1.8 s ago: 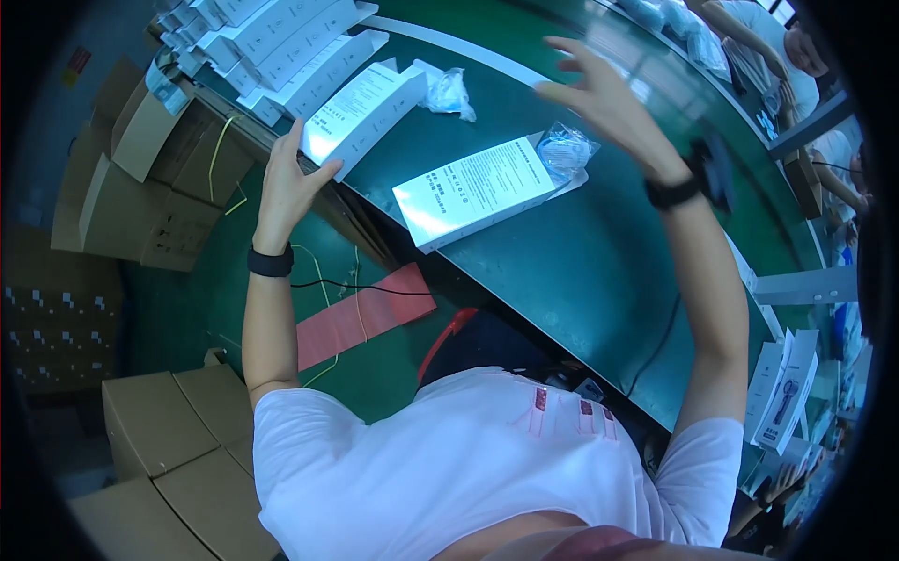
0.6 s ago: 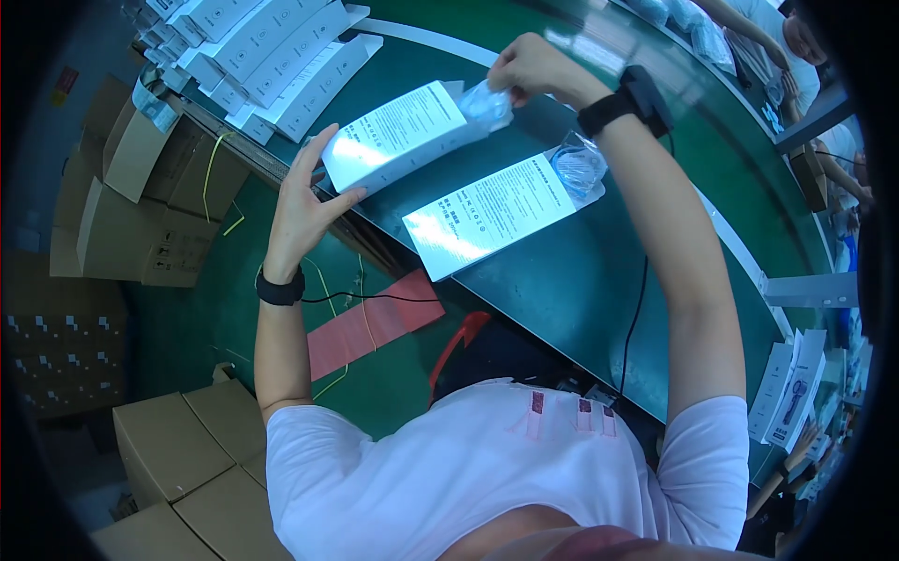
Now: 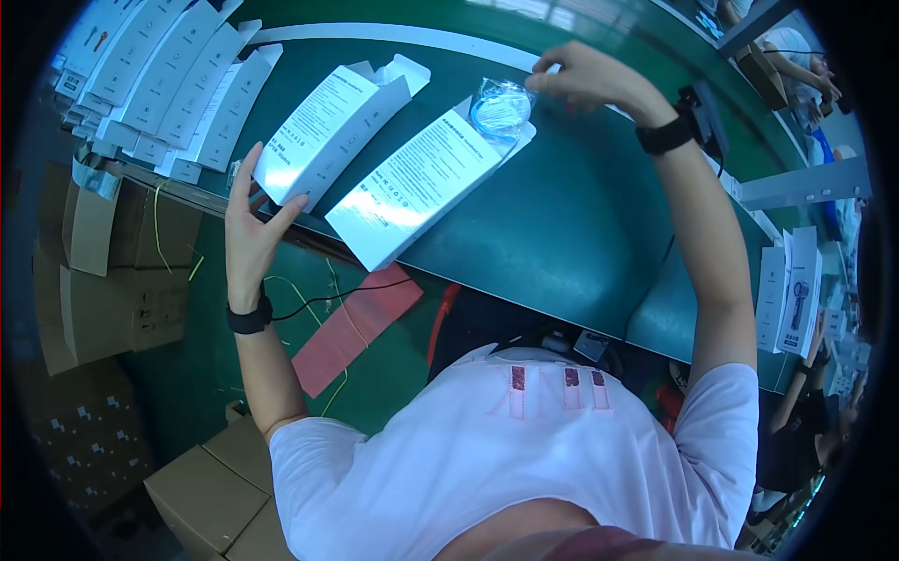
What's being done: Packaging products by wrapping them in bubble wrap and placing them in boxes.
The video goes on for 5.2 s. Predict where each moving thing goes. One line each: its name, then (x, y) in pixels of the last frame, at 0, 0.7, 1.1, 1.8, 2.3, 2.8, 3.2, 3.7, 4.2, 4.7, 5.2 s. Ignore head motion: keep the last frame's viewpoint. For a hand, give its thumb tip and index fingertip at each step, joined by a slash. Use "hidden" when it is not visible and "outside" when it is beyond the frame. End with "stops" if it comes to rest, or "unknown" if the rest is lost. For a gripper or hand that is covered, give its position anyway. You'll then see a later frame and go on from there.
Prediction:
white product box: (326, 135) (374, 115) (356, 126) (620, 103) (714, 256) (751, 299) (776, 287) hidden hidden hidden hidden
white product box: (417, 185) (422, 185) (432, 204) (681, 192) (757, 296) (779, 314) (790, 299) hidden hidden hidden hidden
small plastic bag with cable: (500, 109) (499, 134) hidden hidden hidden hidden hidden hidden hidden hidden hidden
left hand: (304, 197)/(264, 146) (367, 215)/(329, 116) (339, 154)/(336, 134) (560, 221)/(549, 124) (715, 299)/(699, 261) (752, 325)/(727, 286) (758, 322)/(756, 284) (195, 79)/(177, 68) (110, 136)/(140, 124) (150, 134)/(171, 117) (148, 140)/(171, 120)
right hand: (527, 80)/(534, 76) (489, 138)/(479, 128) (459, 243)/(453, 235) (631, 269)/(719, 213) (741, 304)/(757, 289) (793, 334)/(821, 342) (799, 316)/(815, 325) (824, 344)/(835, 210) outside/(372, 9) (231, 49)/(296, 45) (218, 74)/(272, 61)

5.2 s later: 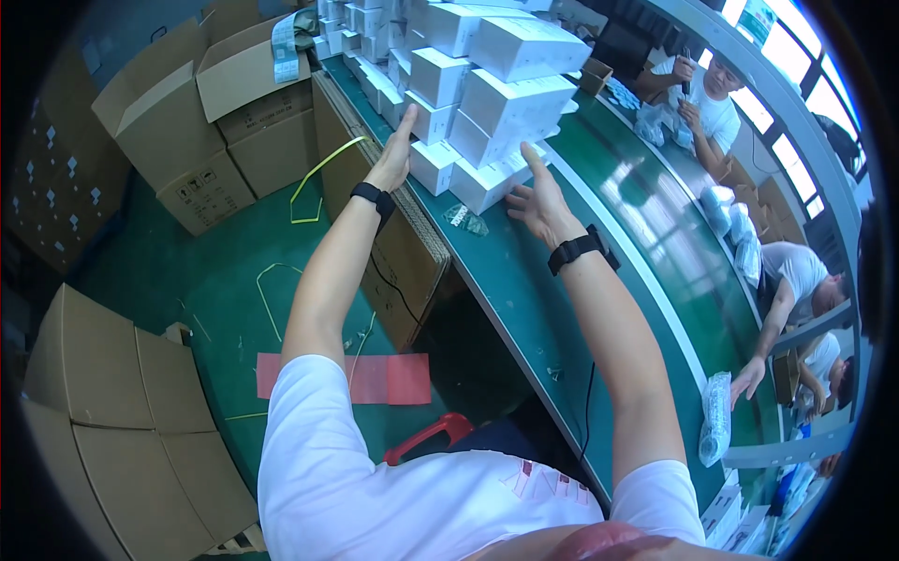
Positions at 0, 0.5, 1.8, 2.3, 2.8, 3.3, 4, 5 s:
stack of white product boxes: (492, 112) (620, 214) stops
white product box: hidden (537, 44) (671, 309) (665, 304) (664, 338) (673, 336) (670, 353) (606, 315)
bubble-wrapped blue handheld fan: (716, 418) (716, 418) (703, 444) (698, 438) (696, 440) (696, 438) (734, 429) (689, 436)
small plastic bag with cable: hidden hidden hidden hidden (652, 306) (665, 335) (679, 374) (664, 379)
left hand: (409, 106)/(416, 109) (520, 58)/(496, 18) (671, 290)/(695, 294) (679, 289)/(685, 287) (628, 331)/(687, 282) (689, 320)/(691, 319) (640, 361)/(696, 332) (679, 467)/(677, 425)
right hand: (523, 146)/(529, 165) (589, 361)/(602, 302) (708, 408)/(729, 388) (706, 401)/(716, 406) (702, 412)/(714, 403) (702, 408)/(714, 397) (694, 394)/(685, 362) (701, 420)/(700, 415)

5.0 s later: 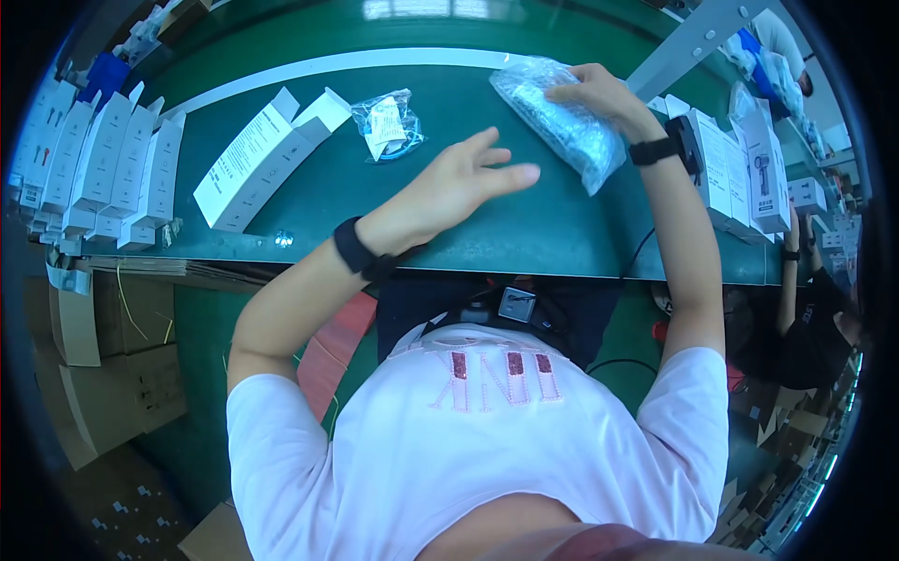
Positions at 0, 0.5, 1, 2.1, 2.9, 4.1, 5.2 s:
bubble-wrapped blue handheld fan: (559, 121) (511, 135) (455, 158) (431, 179) (448, 202) (418, 228) (417, 230)
left hand: (531, 182)/(497, 132) (510, 230)/(486, 131) (440, 247)/(434, 159) (426, 227)/(396, 160) (427, 233)/(392, 158) (423, 252)/(377, 166) (409, 305)/(404, 201)
right hand: (551, 93)/(554, 88) (522, 151)/(555, 26) (506, 219)/(464, 171) (430, 291)/(428, 210) (469, 167)/(438, 64) (475, 160)/(454, 7) (461, 299)/(386, 189)

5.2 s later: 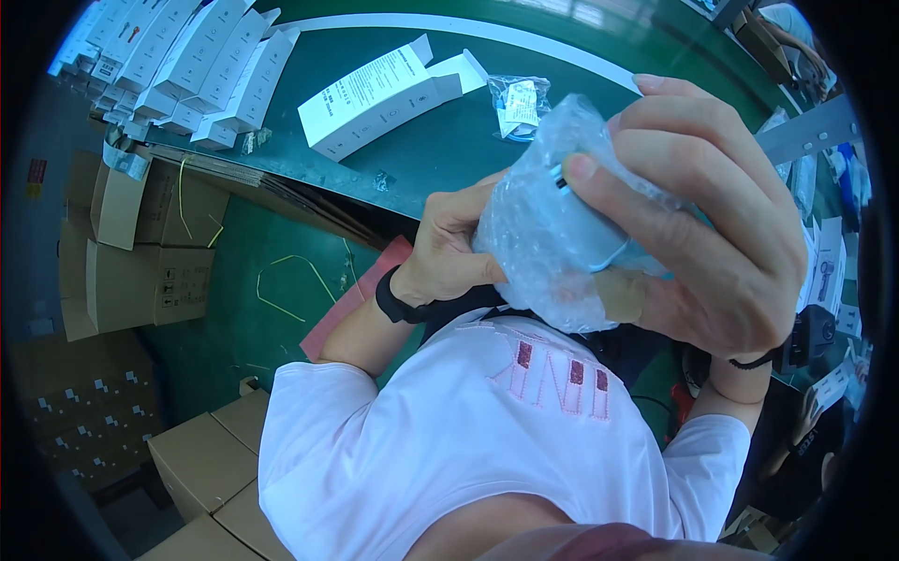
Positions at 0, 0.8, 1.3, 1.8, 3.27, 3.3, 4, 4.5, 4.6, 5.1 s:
bubble-wrapped blue handheld fan: (569, 222) (549, 217) (548, 212) (551, 200) (538, 188) (539, 188) (549, 167) (580, 188) (598, 184) (589, 179)
left hand: (522, 289)/(542, 188) (501, 237)/(502, 156) (506, 232)/(508, 152) (508, 222)/(505, 154) (506, 199)/(507, 151) (505, 198)/(507, 151) (524, 213)/(505, 151) (582, 241)/(571, 165) (566, 242)/(561, 166) (555, 239)/(557, 167)
right hand: (595, 299)/(586, 177) (541, 255)/(598, 163) (545, 240)/(571, 151) (545, 245)/(557, 148) (541, 209)/(526, 169) (539, 207)/(526, 168) (651, 328)/(730, 34) (607, 122)/(575, 94) (608, 190)/(619, 82) (579, 225)/(592, 156)

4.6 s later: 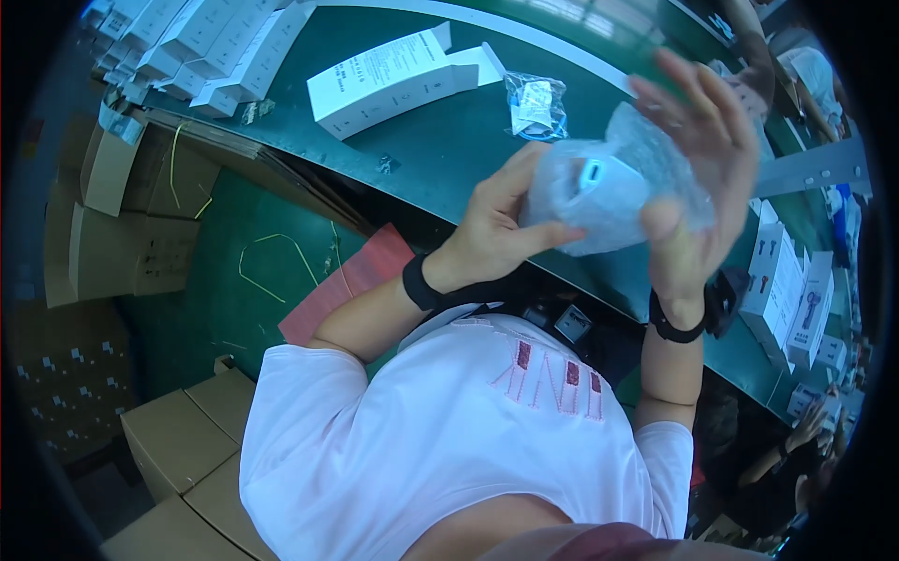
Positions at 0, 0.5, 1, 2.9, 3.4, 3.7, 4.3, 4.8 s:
white product box: (389, 81) (389, 81) (389, 81) (624, 194) (529, 155) (481, 143) (573, 159) (568, 155)
bubble-wrapped blue handheld fan: (611, 189) (607, 183) (612, 148) (652, 154) (525, 151) (468, 128) (571, 101) (573, 111)
small plastic bag with cable: (535, 107) (535, 107) (535, 107) (535, 107) (575, 79) (593, 68) (594, 130) (591, 148)
left hand: (573, 243)/(577, 167) (563, 239)/(572, 168) (583, 203)/(588, 130) (598, 142)/(601, 110) (528, 252)/(509, 125) (479, 197)/(433, 103) (576, 217)/(547, 108) (573, 217)/(541, 105)
right hand: (638, 195)/(656, 93) (594, 227)/(619, 160) (628, 183)/(650, 38) (696, 92)/(684, 53) (604, 86)/(611, 65) (600, 47)/(593, 55) (630, 136)/(616, 105) (632, 153)/(606, 112)

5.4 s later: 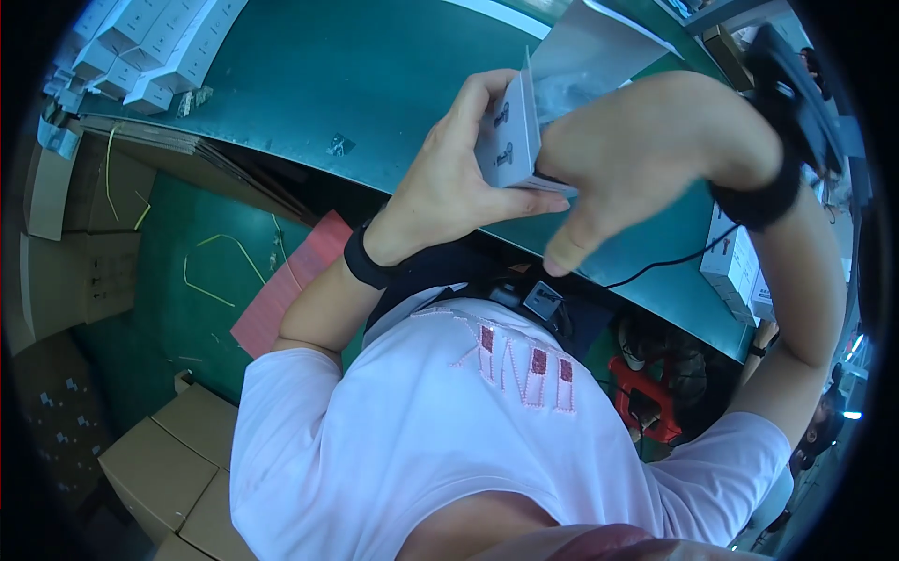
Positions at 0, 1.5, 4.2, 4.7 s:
white product box: hidden hidden outside (378, 21)
left hand: (556, 207)/(522, 88) (512, 170)/(498, 51) unknown
right hand: (573, 246)/(603, 189) (561, 156)/(536, 87) (820, 237)/(829, 208) (503, 72)/(517, 19)

